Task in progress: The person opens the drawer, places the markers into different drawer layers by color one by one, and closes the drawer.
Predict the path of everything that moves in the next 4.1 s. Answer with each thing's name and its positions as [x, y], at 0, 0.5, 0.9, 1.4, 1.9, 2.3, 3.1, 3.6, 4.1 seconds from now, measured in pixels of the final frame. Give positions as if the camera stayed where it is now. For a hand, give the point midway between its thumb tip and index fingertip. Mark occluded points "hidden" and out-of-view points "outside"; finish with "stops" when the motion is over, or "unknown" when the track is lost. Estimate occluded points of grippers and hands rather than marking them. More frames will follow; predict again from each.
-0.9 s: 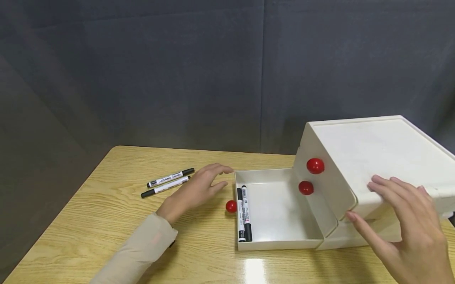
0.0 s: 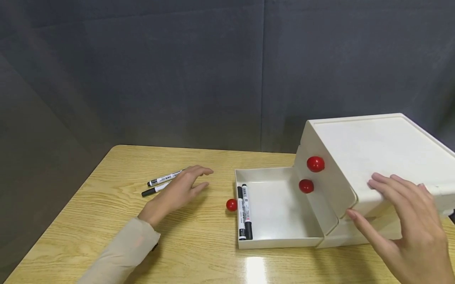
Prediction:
left hand: [213, 176] [204, 177] [197, 178] [187, 181] [178, 183] [172, 184] [164, 188] [162, 191] [162, 194]

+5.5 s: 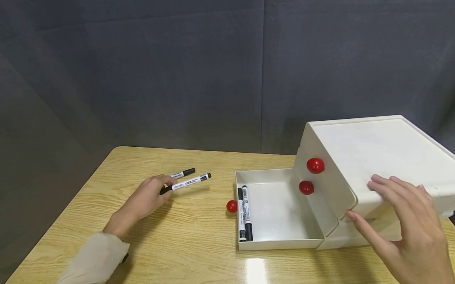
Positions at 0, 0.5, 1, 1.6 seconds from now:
white marker with black cap: [186, 183] [194, 179] [205, 176] [222, 177]
left hand: [179, 186] [188, 181] [198, 177] [211, 173]

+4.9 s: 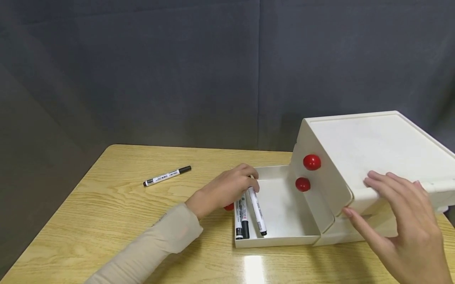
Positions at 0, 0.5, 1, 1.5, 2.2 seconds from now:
left hand: [251, 187] [251, 194] [251, 187] [246, 180] [232, 175]

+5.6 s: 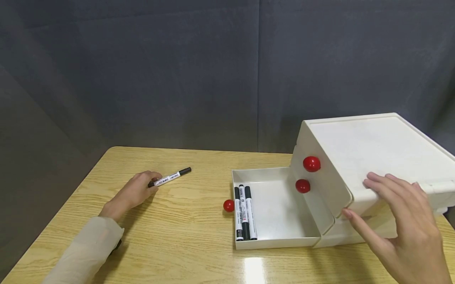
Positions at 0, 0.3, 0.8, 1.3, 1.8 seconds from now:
white marker with black cap: [168, 178] [169, 178] [174, 175] [183, 173] [197, 173]
left hand: [166, 181] [166, 182] [170, 179] [179, 176] [190, 174]

